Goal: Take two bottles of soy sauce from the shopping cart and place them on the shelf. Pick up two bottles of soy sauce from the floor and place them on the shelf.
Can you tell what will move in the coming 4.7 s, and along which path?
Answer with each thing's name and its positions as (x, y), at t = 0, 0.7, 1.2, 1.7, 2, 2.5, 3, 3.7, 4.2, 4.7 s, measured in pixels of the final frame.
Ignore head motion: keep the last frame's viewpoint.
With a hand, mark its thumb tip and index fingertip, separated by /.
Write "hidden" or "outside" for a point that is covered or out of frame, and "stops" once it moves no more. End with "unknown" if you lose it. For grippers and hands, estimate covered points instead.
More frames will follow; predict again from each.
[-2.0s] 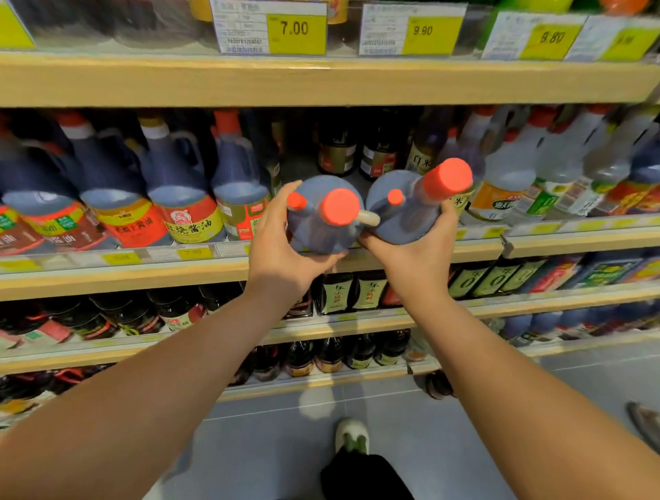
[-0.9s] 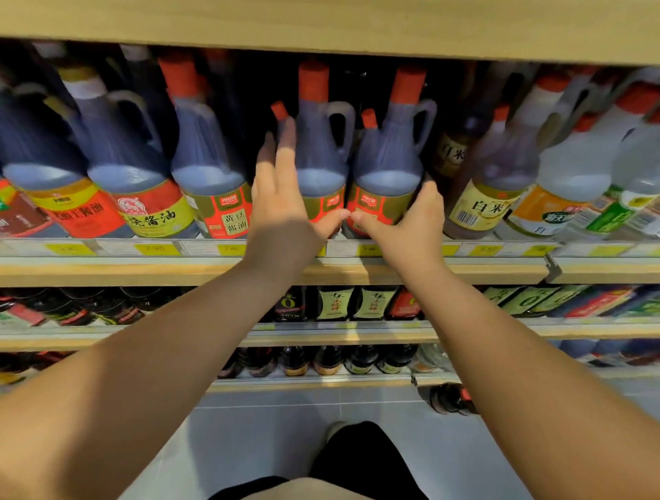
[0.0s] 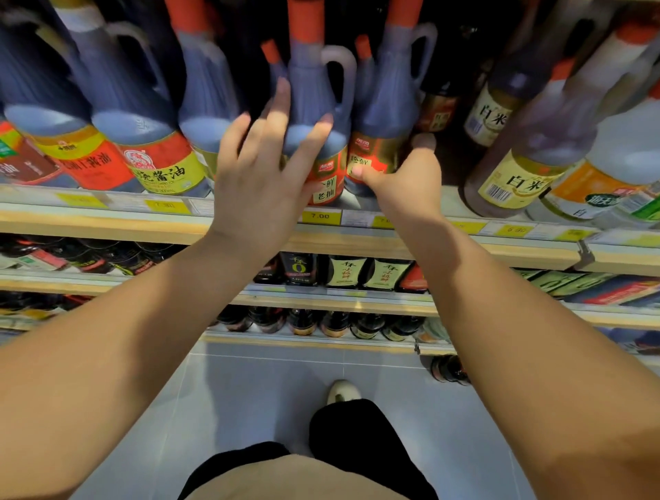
red-capped soy sauce jug with handle and spout: (384, 108) (347, 70) (344, 65) (300, 29) (300, 29) hidden hidden hidden hidden hidden
left hand: (310, 171)/(311, 115) (292, 187)/(297, 137) (293, 191)/(297, 142) (238, 271)/(240, 228) (164, 361)/(168, 329) outside outside outside outside outside
right hand: (353, 168)/(400, 146) (337, 193)/(367, 124) (343, 202)/(349, 146) (306, 248)/(320, 232) (224, 344)/(239, 315) outside outside outside outside outside

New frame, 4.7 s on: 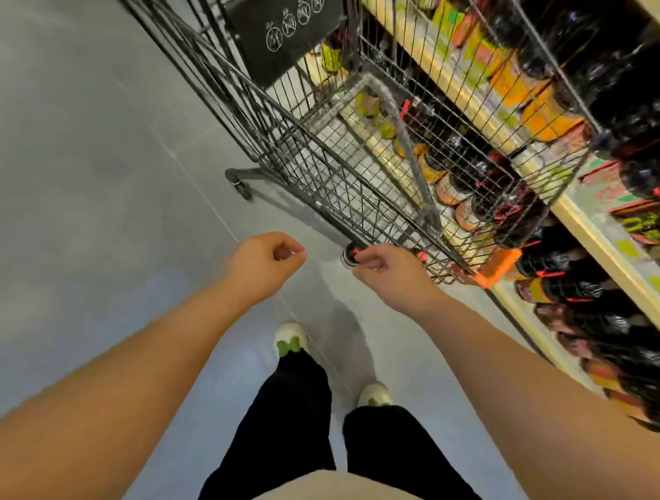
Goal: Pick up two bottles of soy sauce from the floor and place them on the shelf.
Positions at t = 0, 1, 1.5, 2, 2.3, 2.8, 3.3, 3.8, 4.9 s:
dark soy sauce bottle with red cap: (353, 255) (353, 255) (354, 255) (347, 273) (345, 288) (344, 291) (353, 289) (361, 291) (377, 294)
dark soy sauce bottle with red cap: (421, 258) (421, 258) (421, 258) (421, 258) (421, 258) (421, 258) (409, 258) (408, 255) (418, 280)
left hand: (303, 252)/(302, 251) (330, 270)/(328, 269) (327, 277)/(326, 277) (329, 280)/(326, 281) (338, 298)/(331, 282) (352, 316)/(341, 286) (366, 315)/(350, 289) (375, 316)/(360, 291) (389, 318)/(382, 295)
right hand: (353, 265)/(354, 256) (348, 271)/(362, 258) (342, 259)/(361, 250) (337, 277)/(352, 264) (338, 289)/(350, 276) (353, 288)/(353, 283) (407, 272)/(419, 257) (413, 269)/(421, 247) (423, 281)/(431, 274)

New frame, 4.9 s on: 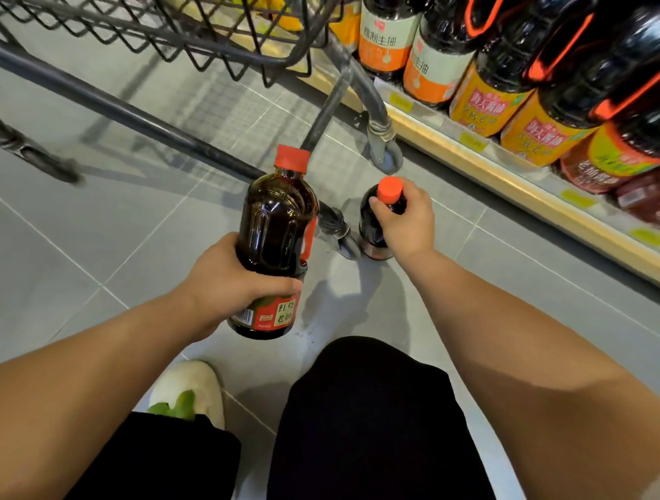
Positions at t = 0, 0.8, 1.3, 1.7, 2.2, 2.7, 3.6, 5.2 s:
dark soy sauce bottle with red cap: (274, 247) (505, 287) hidden hidden hidden hidden hidden hidden
dark soy sauce bottle with red cap: (379, 220) outside hidden hidden hidden hidden hidden hidden
left hand: (300, 287)/(279, 243) outside/(491, 315) unknown
right hand: (373, 198)/(387, 181) outside unknown

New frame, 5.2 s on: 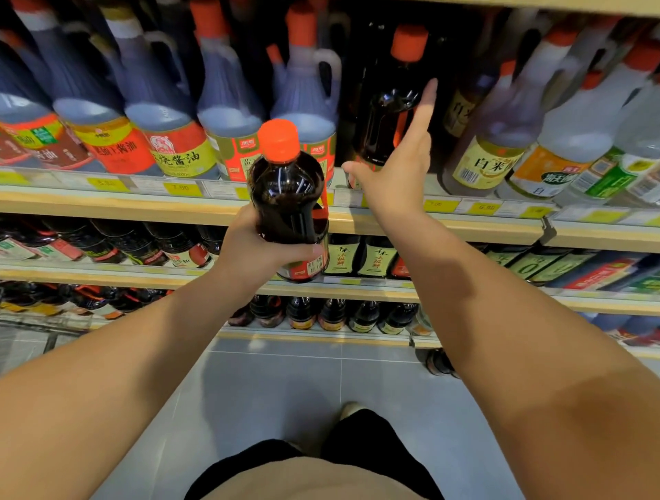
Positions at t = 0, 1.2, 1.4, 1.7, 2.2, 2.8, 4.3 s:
dark soy sauce bottle with red cap: (290, 206) (288, 208) (286, 210) (276, 214) (305, 193) (421, 133) (419, 119)
dark soy sauce bottle with red cap: (388, 108) (375, 90) (374, 87) (370, 100) stops
left hand: (321, 248)/(294, 210) (319, 243)/(296, 211) (316, 245)/(295, 214) (304, 244)/(293, 220) (332, 238)/(323, 209) (306, 197)/(301, 175) (296, 202)/(292, 187)
right hand: (351, 165)/(434, 90) (383, 130)/(399, 128) (375, 141)/(390, 128) (375, 167)/(369, 146) (274, 279)/(315, 207) (367, 178)/(439, 130) (383, 165)/(436, 154)

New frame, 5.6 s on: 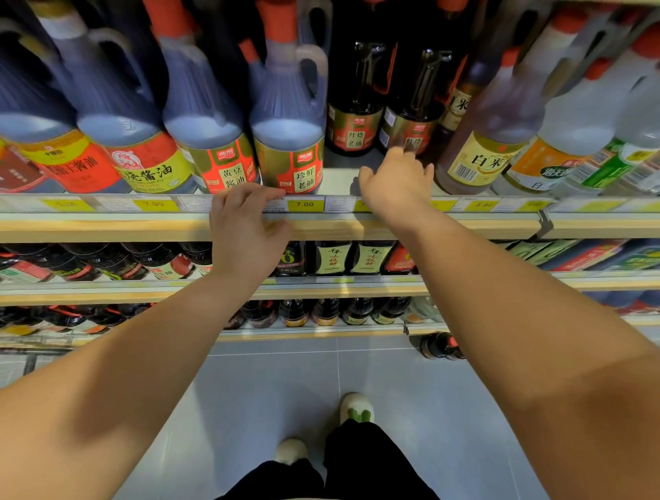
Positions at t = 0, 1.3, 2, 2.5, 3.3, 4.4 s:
dark soy sauce bottle with red cap: (436, 345) (436, 345) (436, 345) (436, 345) (436, 346) (464, 354)
left hand: (281, 218)/(279, 194) outside (602, 318)/(607, 314) (500, 340)/(498, 335) (454, 339)/(449, 335) (491, 380)/(478, 353)
right hand: (370, 167)/(394, 154) outside (639, 315)/(626, 308) (522, 346)/(517, 339) (448, 346)/(451, 338) (503, 343)/(508, 341)

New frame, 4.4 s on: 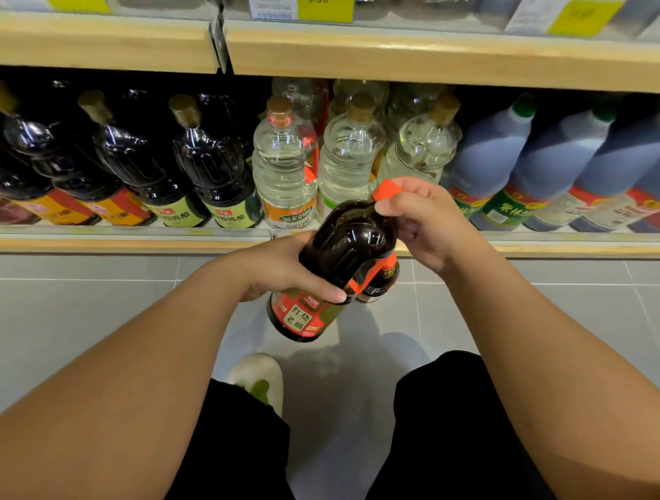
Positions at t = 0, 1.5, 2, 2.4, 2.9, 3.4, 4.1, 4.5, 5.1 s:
dark soy sauce bottle with red cap: (332, 266) (317, 263) (313, 244) (284, 209) hidden hidden hidden hidden hidden
dark soy sauce bottle with red cap: (378, 279) (374, 277) (398, 253) (409, 184) hidden hidden hidden hidden hidden
left hand: (342, 306)/(346, 255) (340, 289)/(307, 248) (349, 275)/(312, 232) (316, 254)/(293, 199) unknown
right hand: (377, 211)/(387, 203) (361, 285)/(384, 272) (381, 264)/(402, 241) (394, 209)/(407, 182) unknown

